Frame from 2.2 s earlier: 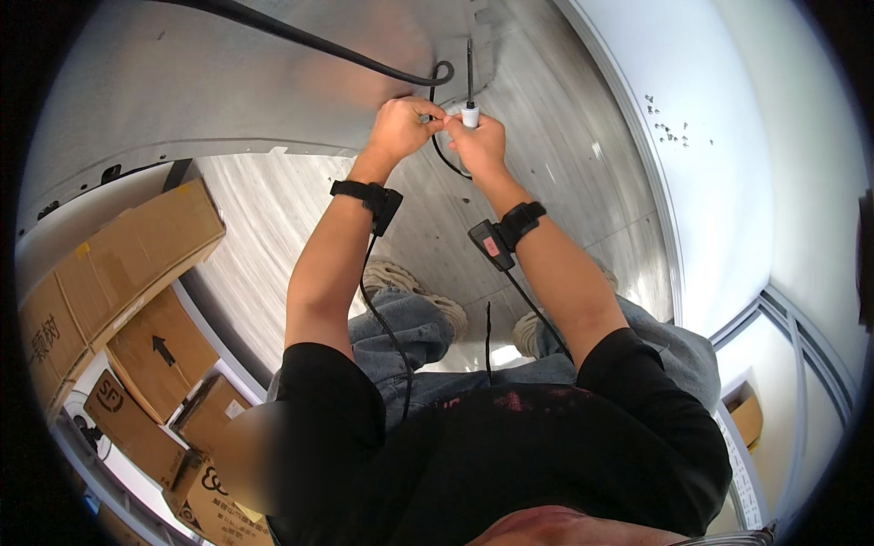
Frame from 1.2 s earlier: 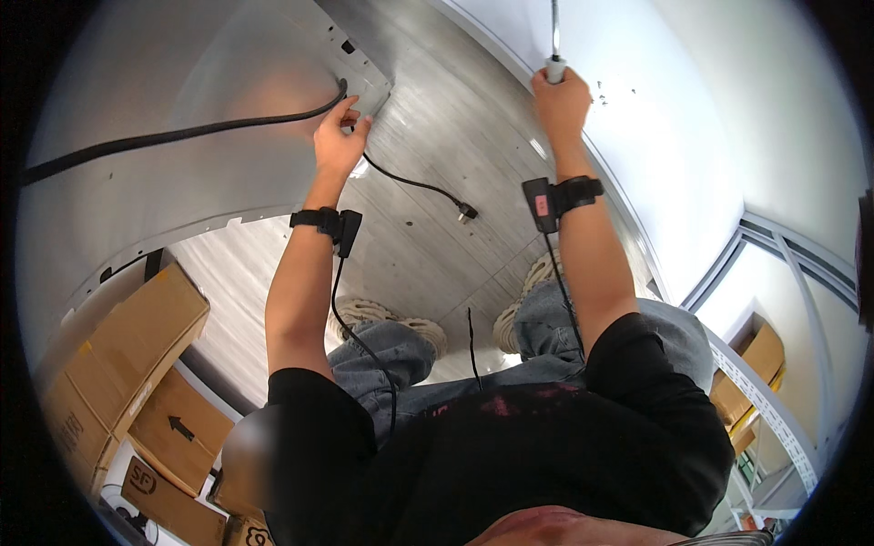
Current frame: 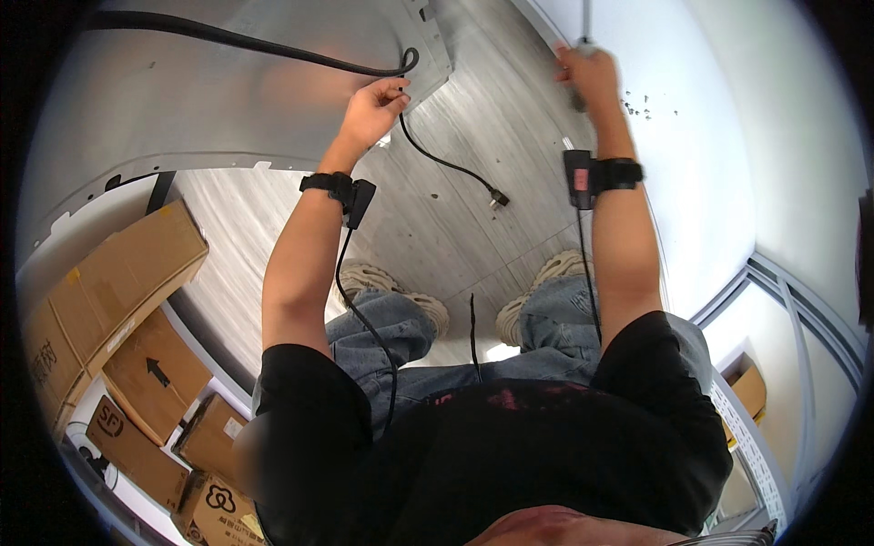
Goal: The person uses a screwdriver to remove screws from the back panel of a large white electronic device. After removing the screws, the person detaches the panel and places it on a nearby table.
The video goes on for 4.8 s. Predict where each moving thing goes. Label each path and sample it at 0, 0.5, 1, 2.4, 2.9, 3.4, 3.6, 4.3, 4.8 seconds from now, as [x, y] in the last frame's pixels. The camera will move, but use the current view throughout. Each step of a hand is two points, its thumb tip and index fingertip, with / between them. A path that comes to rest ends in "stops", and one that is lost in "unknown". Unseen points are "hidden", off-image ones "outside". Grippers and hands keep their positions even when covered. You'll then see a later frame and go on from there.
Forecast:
gray-handled screwdriver: [586, 49] [502, 144] [504, 147] hidden hidden hidden hidden hidden hidden
vented metal back panel: [239, 85] [239, 85] [239, 85] [286, 30] [286, 23] [289, 23] [301, 22] outside outside
left hand: [404, 99]/[407, 85] [407, 98]/[408, 90] [408, 98]/[408, 90] [272, 128]/[275, 123] [270, 131]/[274, 125] [272, 142]/[275, 135] [283, 143]/[285, 135] [310, 129]/[309, 120] [238, 149]/[257, 137]
right hand: [553, 43]/[560, 62] [495, 155]/[510, 153] [501, 160]/[511, 156] unknown

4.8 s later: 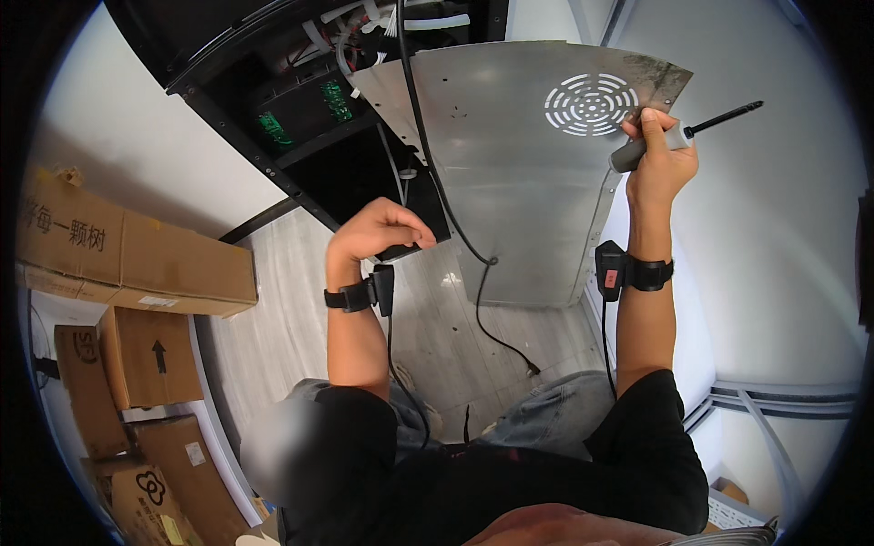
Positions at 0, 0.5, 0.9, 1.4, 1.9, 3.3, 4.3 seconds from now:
gray-handled screwdriver: [679, 135] [732, 153] [780, 173] [816, 208] [819, 259] [745, 259] [676, 276]
vented metal back panel: [526, 175] [548, 171] [578, 210] [622, 216] [638, 217] [633, 197] [599, 212]
left hand: [417, 239]/[430, 238] [515, 261]/[518, 268] [512, 309]/[509, 314] [539, 301]/[539, 303] [522, 280]/[520, 281] [511, 131]/[501, 136] [501, 121]/[492, 125]
right hand: [648, 111]/[649, 112] [706, 121]/[704, 118] [766, 128]/[762, 124] [808, 179]/[807, 174] [811, 221]/[808, 219] [733, 235]/[731, 235] [665, 257]/[664, 258]

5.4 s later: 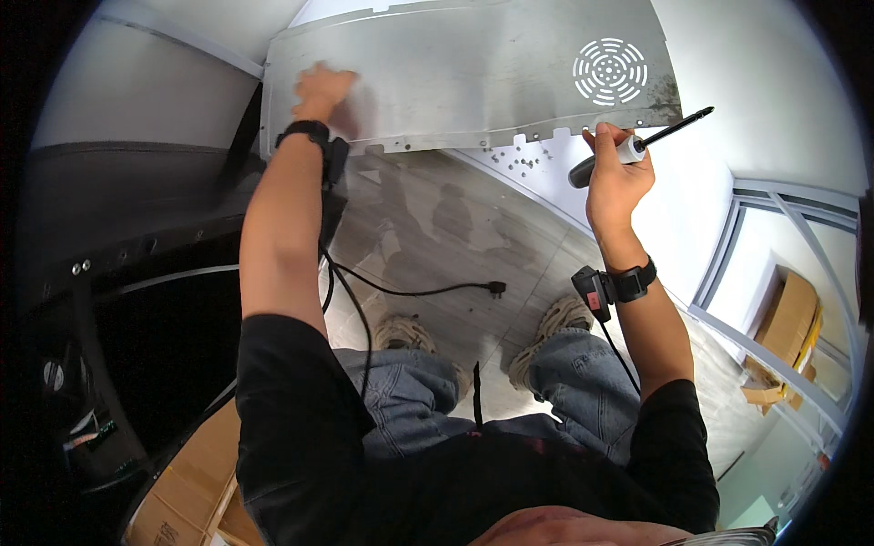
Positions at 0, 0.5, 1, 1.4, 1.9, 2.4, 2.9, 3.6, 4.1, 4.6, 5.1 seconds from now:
gray-handled screwdriver: [631, 149] [632, 153] [626, 151] [624, 156] [615, 169] [560, 171] [539, 58] hidden hidden hidden hidden
vented metal back panel: [471, 75] [439, 76] [466, 64] [474, 62] [463, 61] [476, 57] hidden hidden hidden hidden hidden
left hand: [354, 81]/[328, 70] [385, 141]/[404, 95] [377, 121]/[405, 77] [383, 117]/[401, 74] [380, 122]/[390, 82] [384, 118]/[390, 84] [452, 33]/[474, 52] unknown
right hand: [604, 127]/[602, 130] [602, 129]/[602, 132] [596, 130]/[596, 129] [598, 135]/[597, 139] [590, 152]/[587, 154] [529, 161]/[531, 166] [468, 61]/[477, 63] unknown

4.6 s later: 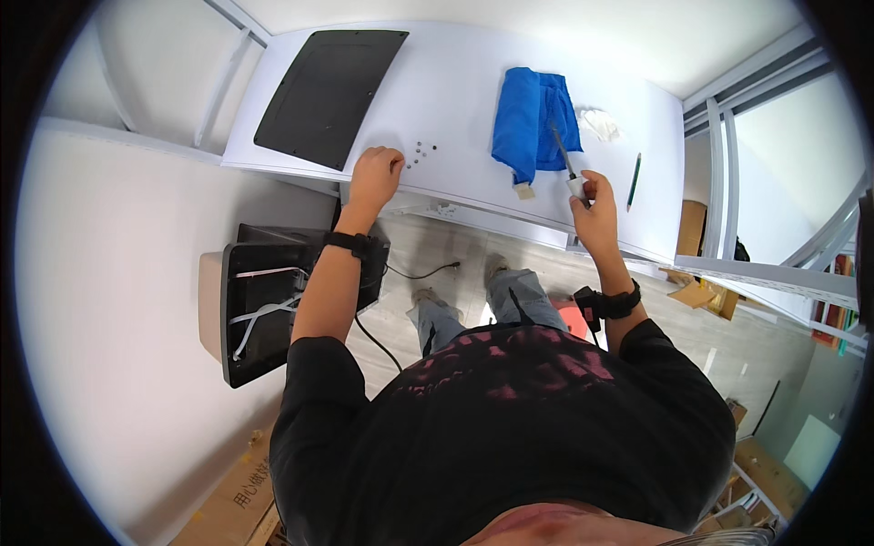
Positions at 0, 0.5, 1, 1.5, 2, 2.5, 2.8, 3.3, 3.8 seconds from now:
gray-handled screwdriver: [576, 184] [604, 182] [604, 174] stops
blue cloth: [534, 123] [534, 123] [535, 121] [517, 150] [330, 338] [251, 369] [214, 321] [228, 368] [229, 325]
left hand: [399, 162]/[399, 160] [405, 154]/[404, 148] [522, 139]/[487, 113] [503, 191]/[487, 130] [354, 359]/[301, 327] [257, 397]/[234, 393] [238, 365]/[232, 356] [249, 365]/[241, 358] [251, 368]/[242, 360]
right hand: [573, 198]/[583, 174] [601, 194]/[608, 177] [599, 186]/[607, 168] [567, 152]/[554, 108] [339, 319]/[329, 286] [261, 359]/[234, 329] [229, 299]/[194, 302] [246, 352]/[220, 357] [249, 311]/[221, 314]

